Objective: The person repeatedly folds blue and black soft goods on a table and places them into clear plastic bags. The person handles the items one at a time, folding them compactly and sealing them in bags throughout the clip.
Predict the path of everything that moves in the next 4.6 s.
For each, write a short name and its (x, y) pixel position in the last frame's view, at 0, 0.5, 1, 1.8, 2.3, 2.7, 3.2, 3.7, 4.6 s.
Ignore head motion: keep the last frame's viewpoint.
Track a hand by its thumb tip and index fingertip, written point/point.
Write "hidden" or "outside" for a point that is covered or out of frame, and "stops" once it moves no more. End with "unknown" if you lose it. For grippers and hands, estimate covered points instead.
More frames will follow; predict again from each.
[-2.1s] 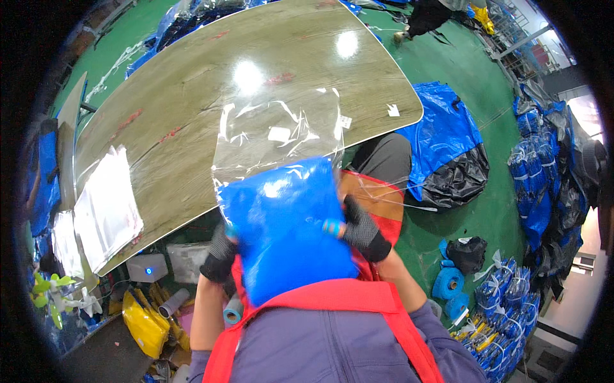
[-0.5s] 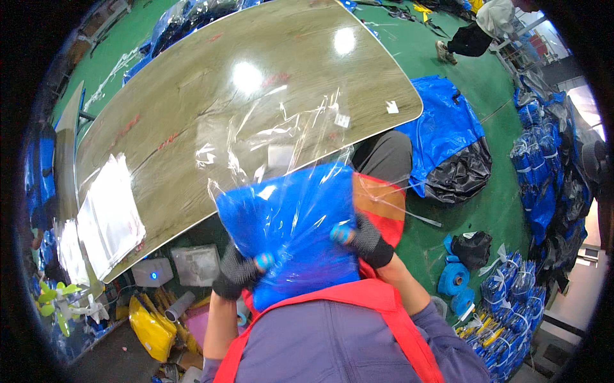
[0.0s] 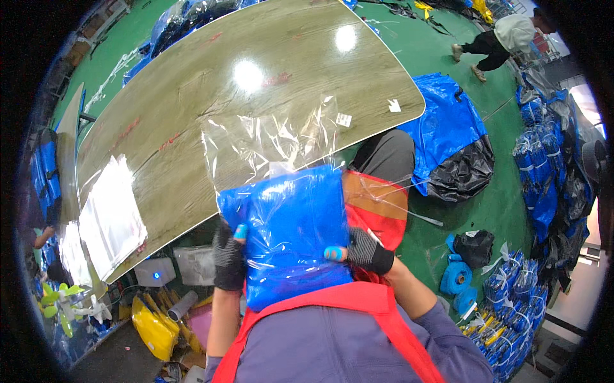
folded blue and black tarp bag: (288, 235) (296, 233) (287, 233) (287, 236) (288, 201) (279, 224) (274, 210) (280, 228) (279, 217)
clear plastic bag: (280, 191) (287, 195) (284, 214) (286, 229) (289, 208) (281, 231) (276, 217) (281, 225) (275, 187)
left hand: (252, 240)/(254, 222) (259, 235)/(262, 221) (245, 233)/(252, 219) (258, 251)/(255, 227) (238, 209)/(211, 173) (229, 196)/(215, 177) (215, 183)/(222, 185) (214, 171)/(219, 179) (216, 164)/(230, 151)
right hand: (328, 241)/(319, 218) (334, 218)/(327, 209) (325, 221)/(319, 210) (335, 250)/(325, 223) (333, 154)/(325, 113) (304, 192)/(298, 166) (318, 162)/(316, 159) (322, 163)/(316, 165) (254, 102)/(237, 107)

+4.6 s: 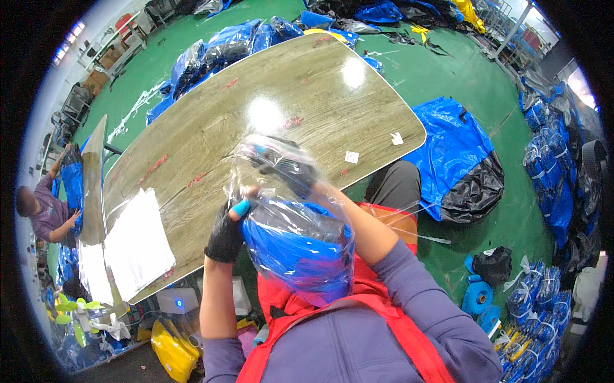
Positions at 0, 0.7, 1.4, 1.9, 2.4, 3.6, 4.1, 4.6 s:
folded blue and black tarp bag: (297, 247) (292, 248) (291, 237) (287, 235) (288, 231) (245, 150) (319, 31) hidden
clear plastic bag: (293, 220) (285, 220) (285, 209) (282, 209) (281, 212) (242, 142) (319, 31) hidden
blue and black tarp bag with handles: (459, 160) (459, 160) (459, 160) (459, 160) (459, 160) (459, 160) (440, 164) (411, 105)
left hand: (240, 200)/(253, 189) (238, 191)/(239, 194) (215, 168)/(226, 163) (221, 176)/(229, 164) (210, 172)/(222, 171) (185, 164)/(179, 156) (362, 206)/(358, 209) (279, 97)/(281, 96)
right hand: (271, 146)/(257, 151) (313, 170)/(315, 175) (260, 149)/(253, 133) (242, 167)/(232, 155) (392, 34)/(394, 31) (442, 170)/(441, 166) (399, 182)/(399, 179) (380, 200)/(360, 181)

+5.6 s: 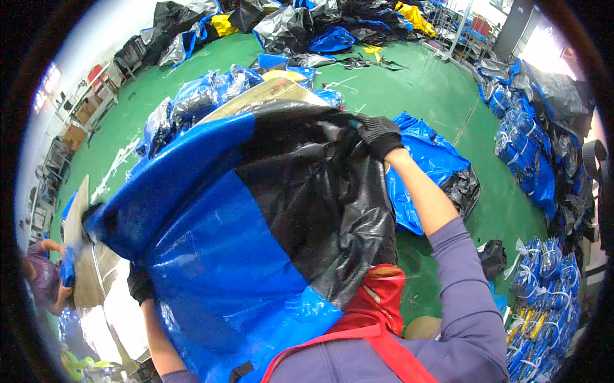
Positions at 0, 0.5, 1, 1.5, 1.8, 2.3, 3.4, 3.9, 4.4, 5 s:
blue and black tarp bag with handles: (251, 230) (244, 228) (255, 218) (269, 214) (262, 215) (263, 237) (265, 228) (267, 247) (280, 245) (276, 238)
left hand: (142, 261)/(138, 259) (286, 200)/(273, 172) (311, 191)/(301, 170) (324, 201)/(320, 180) (324, 193)/(316, 175) (333, 235)/(327, 205) (297, 194)/(294, 170) (174, 229)/(174, 211) (239, 228)/(230, 204) (214, 240)/(194, 221)
right hand: (352, 131)/(353, 126) (305, 135)/(315, 122) (356, 175)/(373, 173) (336, 181)/(322, 165) (368, 154)/(379, 139) (304, 180)/(291, 152) (280, 139)/(278, 130) (323, 214)/(309, 209) (329, 195)/(321, 168) (316, 179)/(300, 157)

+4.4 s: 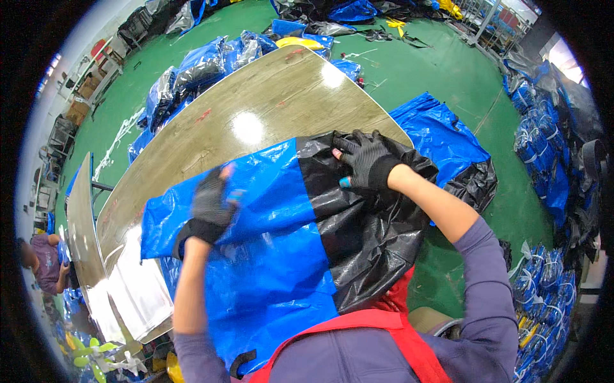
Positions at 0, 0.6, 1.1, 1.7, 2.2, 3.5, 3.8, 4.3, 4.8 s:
blue and black tarp bag with handles: (288, 235) (285, 226) (303, 216) (270, 210) (264, 214) (287, 213) (282, 213) (280, 211) (288, 203)
left hand: (244, 211)/(235, 184) (217, 222)/(196, 201) (339, 221)/(348, 180) (191, 305)/(196, 285) (183, 298)/(168, 288) (309, 226)/(316, 201) (261, 237)/(262, 210) (182, 265)/(178, 262) (309, 214)/(308, 178)
right hand: (345, 181)/(337, 150) (331, 161)/(315, 136) (389, 254)/(380, 243) (350, 168)/(347, 160) (348, 165)/(355, 158) (329, 164)/(334, 155) (343, 147)/(350, 142) (348, 141)/(358, 134) (353, 143)/(352, 132)

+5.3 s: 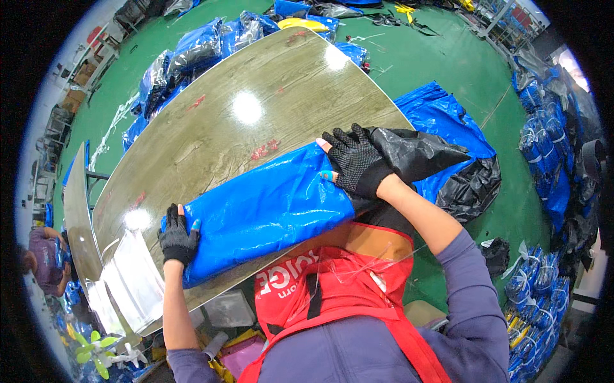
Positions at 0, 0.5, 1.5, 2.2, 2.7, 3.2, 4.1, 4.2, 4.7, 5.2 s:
blue and black tarp bag with handles: (293, 199) (300, 193) (262, 221) (263, 229) (266, 211) (292, 194) (301, 200) (305, 202) (313, 215) (274, 214)
left hand: (198, 216)/(178, 203) (345, 199)/(338, 159) (306, 230)/(299, 196) (190, 275)/(179, 272) (220, 275)/(214, 237) (334, 234)/(357, 207) (360, 186)/(360, 138) (351, 175)/(354, 130) (309, 151)/(314, 133) (267, 242)/(260, 242)
right hand: (327, 174)/(322, 140) (388, 145)/(374, 131) (303, 215)/(290, 176) (251, 240)/(238, 210) (264, 247)/(252, 232) (291, 211)/(271, 206) (320, 251)/(319, 209) (320, 226)/(327, 169) (354, 218)/(339, 202) (304, 212)/(305, 183)

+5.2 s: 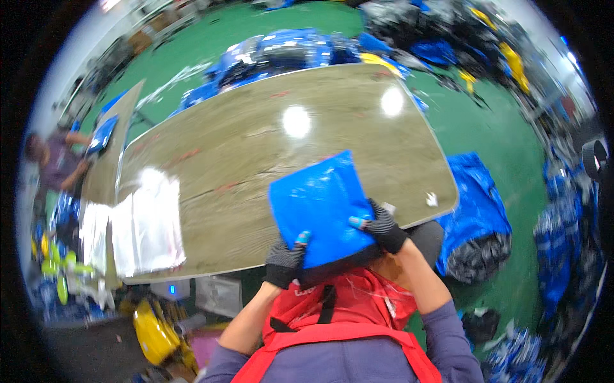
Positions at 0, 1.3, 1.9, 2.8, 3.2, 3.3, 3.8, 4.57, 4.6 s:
blue and black tarp bag with handles: (323, 215) (321, 254) (313, 275) (318, 277) (309, 281) (308, 283) (336, 275) (328, 288) (328, 287)
clear plastic bag: hidden (262, 186) (295, 187) (318, 176) (319, 185) (323, 192) (344, 195) (334, 222) (332, 223)
left hand: (309, 237)/(296, 237) (292, 216)/(288, 213) (302, 235)/(299, 230) (287, 240)/(282, 224) (273, 239)/(268, 227) (276, 245)/(274, 236) (293, 284)/(293, 273) (295, 283)/(288, 257) (297, 291)/(290, 264)
right hand: (354, 220)/(357, 199) (348, 268)/(355, 233) (344, 274)/(339, 254) (359, 233)/(360, 232) (358, 272)/(355, 264) (360, 283)/(357, 276) (367, 277)/(364, 265) (357, 309)/(353, 288) (358, 313)/(355, 285)

